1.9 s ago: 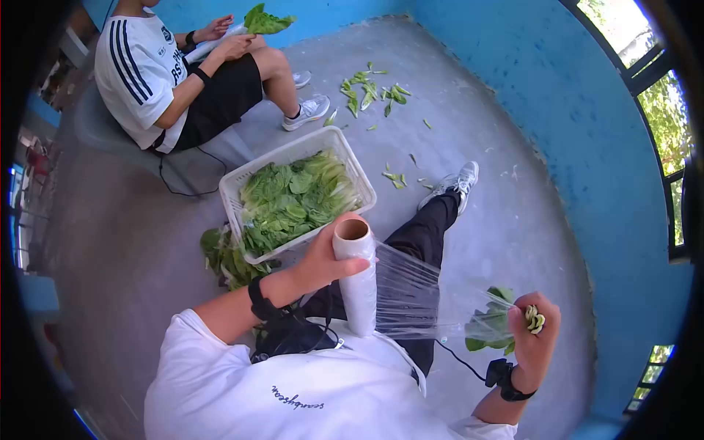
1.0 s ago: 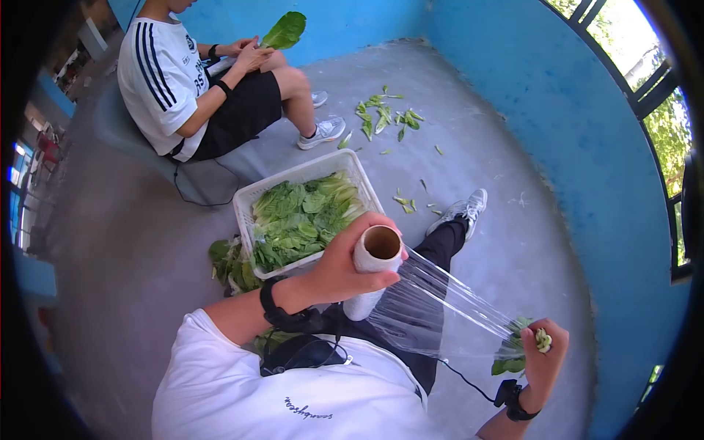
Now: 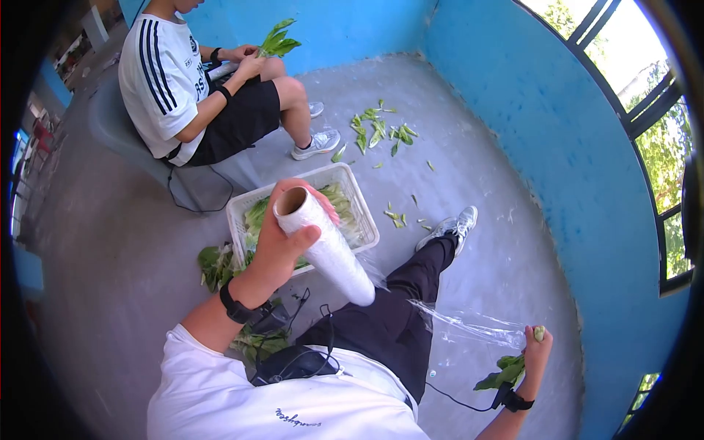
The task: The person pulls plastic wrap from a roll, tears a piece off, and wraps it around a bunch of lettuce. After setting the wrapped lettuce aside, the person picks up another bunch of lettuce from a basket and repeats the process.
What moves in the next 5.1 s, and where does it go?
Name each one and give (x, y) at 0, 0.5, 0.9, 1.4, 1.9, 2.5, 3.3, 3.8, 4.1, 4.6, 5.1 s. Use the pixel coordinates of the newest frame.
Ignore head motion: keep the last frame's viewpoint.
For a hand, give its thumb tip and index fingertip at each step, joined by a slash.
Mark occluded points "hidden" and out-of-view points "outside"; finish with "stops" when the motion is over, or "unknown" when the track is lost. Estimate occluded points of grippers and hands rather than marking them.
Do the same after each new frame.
roll of plastic wrap: (327, 247) (305, 273) (304, 287) (302, 291) (308, 294) (312, 290) stops
bunch of lettuce: (513, 366) (508, 375) (503, 386) (503, 393) (504, 395) (508, 396) (509, 392) (507, 390) (504, 386) (502, 390) (504, 378)
left hand: (321, 230)/(312, 192) (321, 273)/(313, 249) (314, 287)/(305, 272) (308, 290)/(301, 279) (308, 294)/(301, 285) (308, 291)/(301, 280) (312, 296)/(302, 273) (312, 294)/(301, 274) (311, 292)/(299, 271) (311, 291)/(300, 274) (310, 287)/(301, 279)
right hand: (529, 327)/(528, 336) (527, 339)/(526, 346) (522, 351)/(520, 358) (527, 357)/(524, 365) (528, 357)/(526, 365) (533, 357)/(531, 365) (532, 354)/(531, 361) (529, 353)/(528, 360) (526, 351)/(524, 358) (522, 355)/(521, 363) (519, 343)/(519, 351)

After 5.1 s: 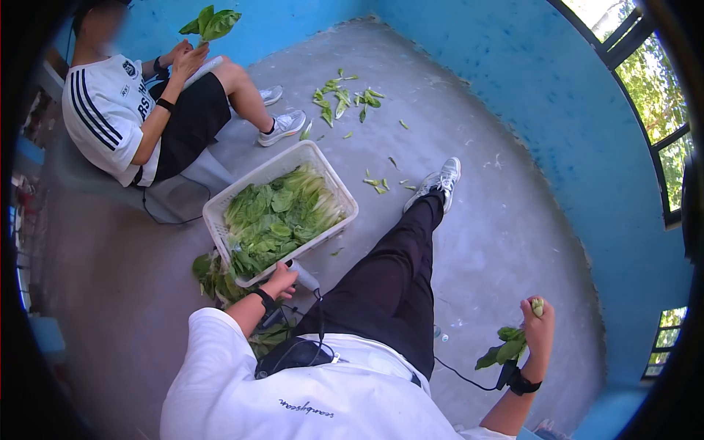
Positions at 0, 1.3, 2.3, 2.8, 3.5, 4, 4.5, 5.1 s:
roll of plastic wrap: (304, 276) hidden hidden (340, 286) stops
bunch of lettuce: (513, 342) (497, 324) (504, 304) (460, 312) (487, 318) (502, 318) (490, 336) (514, 336)
sheet of clear plastic wrap: hidden (419, 308) (414, 278) (449, 290) (435, 280) (440, 267) (431, 287) (441, 291)
left hand: (297, 275)/(288, 269) (402, 297)/(395, 299) (376, 248)/(366, 255) (417, 269)/(410, 273) (378, 231)/(374, 240) (372, 217)/(367, 226) (397, 268)/(400, 242) (372, 261)/(378, 247)
right hand: (524, 302)/(525, 310) (473, 293)/(475, 292) (497, 270)/(502, 254) (450, 309)/(453, 300) (494, 285)/(495, 288) (494, 288)/(495, 287) (473, 308)/(476, 309) (506, 307)/(510, 309)

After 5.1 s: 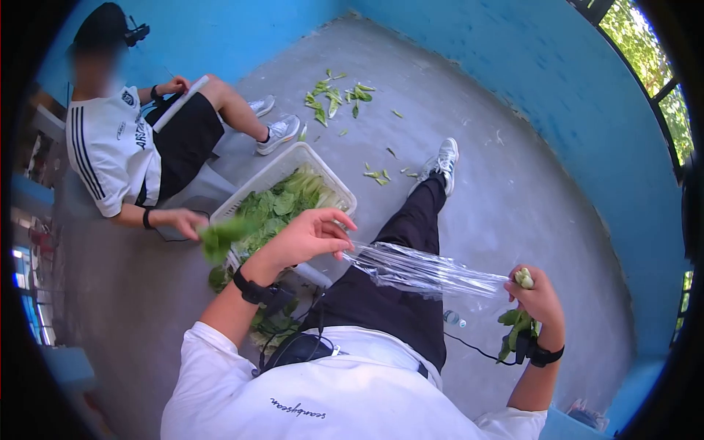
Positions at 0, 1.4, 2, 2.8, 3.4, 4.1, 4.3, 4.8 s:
bunch of lettuce: (519, 317) (434, 283) (454, 300) (468, 288) (475, 288) (475, 304) (469, 317) (458, 351)
sheet of clear plastic wrap: (427, 272) (383, 281) (407, 264) (423, 243) (403, 250) (396, 264) (391, 270) (385, 286)
left hand: (347, 246)/(353, 231) (349, 271)/(359, 264) (371, 291)/(383, 297) (364, 286)/(412, 234) (368, 225)/(378, 232) (369, 241)/(374, 246) (370, 249)/(371, 254) (365, 271)/(359, 279)
right hand: (507, 285)/(512, 286) (409, 283)/(409, 272) (434, 267)/(443, 271) (477, 235)/(481, 234) (463, 252)/(469, 247) (449, 278)/(457, 274) (443, 295)/(453, 290) (434, 334)/(443, 329)

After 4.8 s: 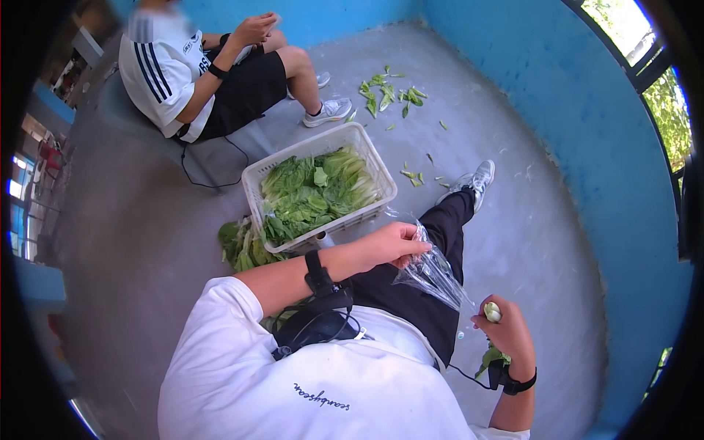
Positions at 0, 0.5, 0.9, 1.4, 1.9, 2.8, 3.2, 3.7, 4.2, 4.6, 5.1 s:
bunch of lettuce: (493, 339) (496, 347) (494, 308) (488, 264) (491, 243) (494, 264) (490, 267) (494, 275) (527, 275) (513, 269) (513, 270)
sheet of clear plastic wrap: (431, 269) (436, 276) (406, 257) (400, 262) (409, 244) (409, 244) (409, 244) (409, 244) (406, 251) (407, 263) (411, 256)
left hand: (430, 245)/(421, 252) (427, 247)/(423, 251) (380, 237)/(372, 240) (380, 231)/(370, 221) (460, 261)/(463, 208) (493, 312)/(485, 317) (494, 309)/(490, 302) (496, 310)/(492, 298) (419, 277)/(434, 244) (413, 306)/(426, 293) (403, 240)/(405, 231)
right hand: (474, 319)/(483, 316) (475, 339)/(482, 332) (479, 309)/(482, 303) (465, 244)/(469, 232) (475, 227)/(475, 223) (480, 289)/(462, 272) (480, 281)/(463, 266) (484, 271)/(478, 270) (559, 244)/(551, 253) (531, 244)/(526, 253) (531, 248)/(526, 257)

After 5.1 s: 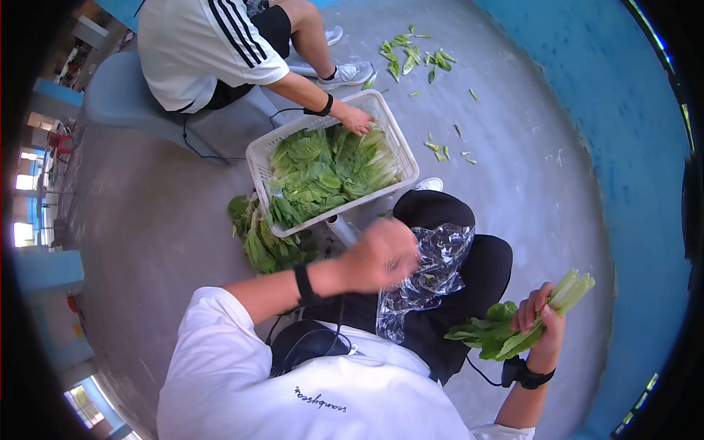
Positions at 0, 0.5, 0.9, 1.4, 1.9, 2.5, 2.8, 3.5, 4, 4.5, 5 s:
roll of plastic wrap: (344, 232) (345, 232) (345, 238) (310, 218) (263, 192) (277, 192) stops
bunch of lettuce: (521, 322) (523, 337) (521, 337) (527, 340) (529, 338) (529, 330) (529, 321) (454, 276) (458, 271) (461, 266) (454, 268)
sheet of clear plastic wrap: (424, 275) (424, 275) (424, 275) (424, 275) (424, 275) (424, 275) (424, 275) (409, 273) (411, 271) (409, 269) (417, 283)
left hand: (409, 264)/(412, 255) (338, 244)/(334, 229) (346, 249)/(344, 242) (275, 196)/(278, 193) (240, 217)/(239, 212) (237, 205)/(238, 202) (341, 194)/(342, 182) (421, 239)/(419, 233) (422, 248)/(438, 234) (416, 230)/(430, 226) (448, 255)/(446, 236)
right hand: (547, 306)/(540, 308) (553, 323)/(546, 324) (552, 323)/(545, 324) (565, 326)/(557, 326) (564, 322)/(556, 322) (555, 311)/(551, 310) (536, 297)/(532, 294) (435, 252)/(439, 258) (437, 245)/(437, 245) (442, 244)/(443, 242) (426, 260)/(441, 233)

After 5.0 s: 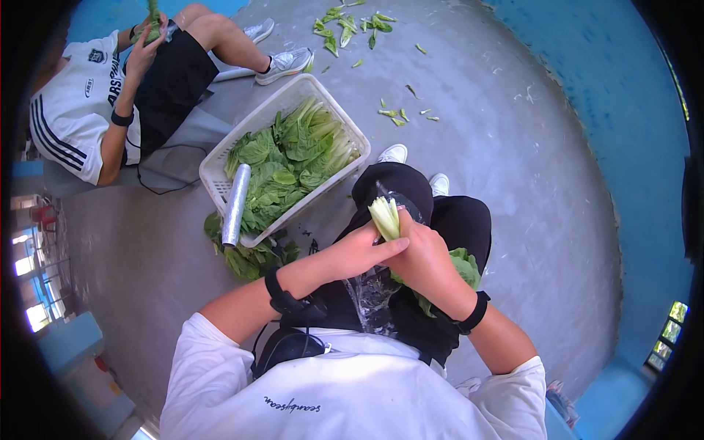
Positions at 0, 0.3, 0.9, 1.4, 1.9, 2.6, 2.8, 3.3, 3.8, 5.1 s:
bunch of lettuce: (418, 253) (419, 258) (405, 271) (400, 269) (399, 265) (399, 262) (396, 258) (393, 261) (391, 258) (391, 254)
sheet of clear plastic wrap: (374, 280) (389, 282) (391, 276) (392, 275) (394, 270) (391, 265) (390, 263) (392, 269) (394, 268) (382, 257)
left hand: (404, 242)/(403, 216) (400, 232)/(406, 219) (386, 243)/(395, 233) (382, 243)/(388, 237) (380, 235)/(387, 218) (372, 236)/(381, 220) (376, 240)/(379, 223) (367, 240)/(375, 226) (364, 235)/(371, 221) (360, 230)/(375, 218)
right hand: (383, 250)/(394, 216) (382, 260)/(397, 217) (408, 254)/(405, 243) (415, 250)/(420, 233) (422, 242)/(426, 237) (381, 274)/(383, 268) (374, 290)/(378, 267) (405, 304)/(402, 290) (427, 284)/(428, 281) (394, 295)/(394, 280)

